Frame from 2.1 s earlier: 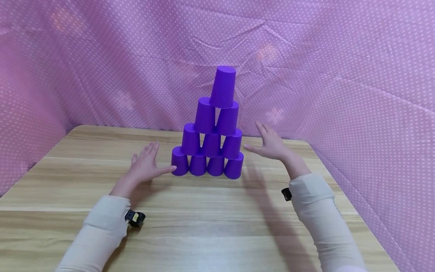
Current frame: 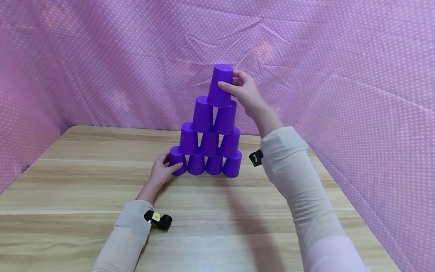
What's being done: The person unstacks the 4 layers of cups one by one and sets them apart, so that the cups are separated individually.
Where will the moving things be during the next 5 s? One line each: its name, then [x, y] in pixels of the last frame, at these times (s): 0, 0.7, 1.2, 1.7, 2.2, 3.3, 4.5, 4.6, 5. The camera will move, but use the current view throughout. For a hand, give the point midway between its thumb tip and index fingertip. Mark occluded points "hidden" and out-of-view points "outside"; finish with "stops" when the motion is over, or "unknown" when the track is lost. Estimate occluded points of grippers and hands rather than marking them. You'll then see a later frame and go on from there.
purple plastic cup: [221, 85] [219, 82] [230, 79] [248, 90] [264, 112] [267, 147] stops
right hand: [220, 79] [217, 75] [228, 72] [247, 83] [263, 107] [267, 143] stops

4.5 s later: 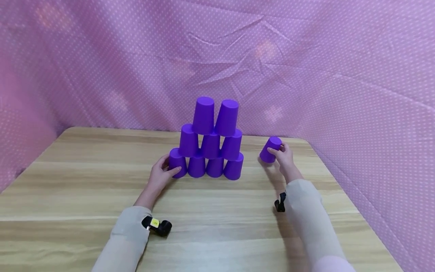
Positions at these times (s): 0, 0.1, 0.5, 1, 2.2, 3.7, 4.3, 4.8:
right hand: [271, 145] [270, 145] [268, 145] [268, 144] [268, 143] [272, 122] [255, 117] [235, 114]

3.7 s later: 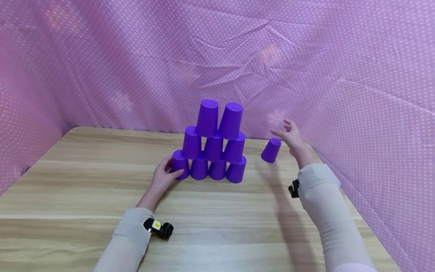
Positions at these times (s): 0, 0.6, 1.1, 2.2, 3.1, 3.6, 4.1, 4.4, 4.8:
purple plastic cup: [230, 121] [230, 121] [230, 121] [234, 120] [272, 123] [275, 137] [277, 154] [282, 160] [287, 160]
right hand: [275, 125] [259, 120] [238, 117] [232, 117] [270, 122] [274, 135] [277, 151] [282, 156] [286, 157]

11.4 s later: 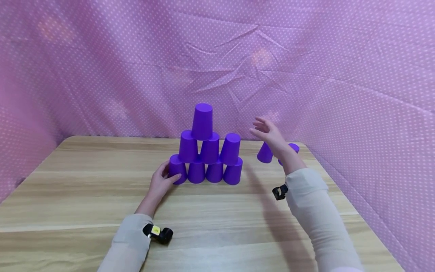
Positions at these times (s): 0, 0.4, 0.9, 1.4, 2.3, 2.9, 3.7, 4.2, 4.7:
purple plastic cup: [203, 122] [203, 122] [203, 122] [203, 122] [202, 122] [211, 117] [255, 112] [271, 127] [264, 139]
right hand: [250, 124] [235, 118] [217, 115] [205, 113] [199, 117] [210, 112] [255, 107] [270, 123] [264, 135]

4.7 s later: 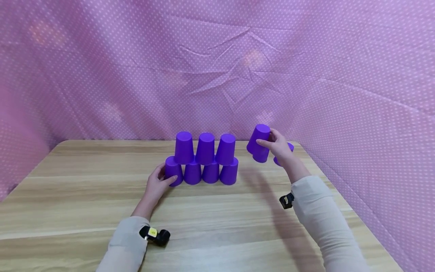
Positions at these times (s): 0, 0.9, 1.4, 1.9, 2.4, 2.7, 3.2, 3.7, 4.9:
purple plastic cup: [258, 139] [246, 145] [243, 143] [240, 145] [240, 148] stops
right hand: [258, 135] [244, 141] [243, 138] [237, 140] [236, 145] [237, 145] [239, 144] [240, 140] [240, 140]

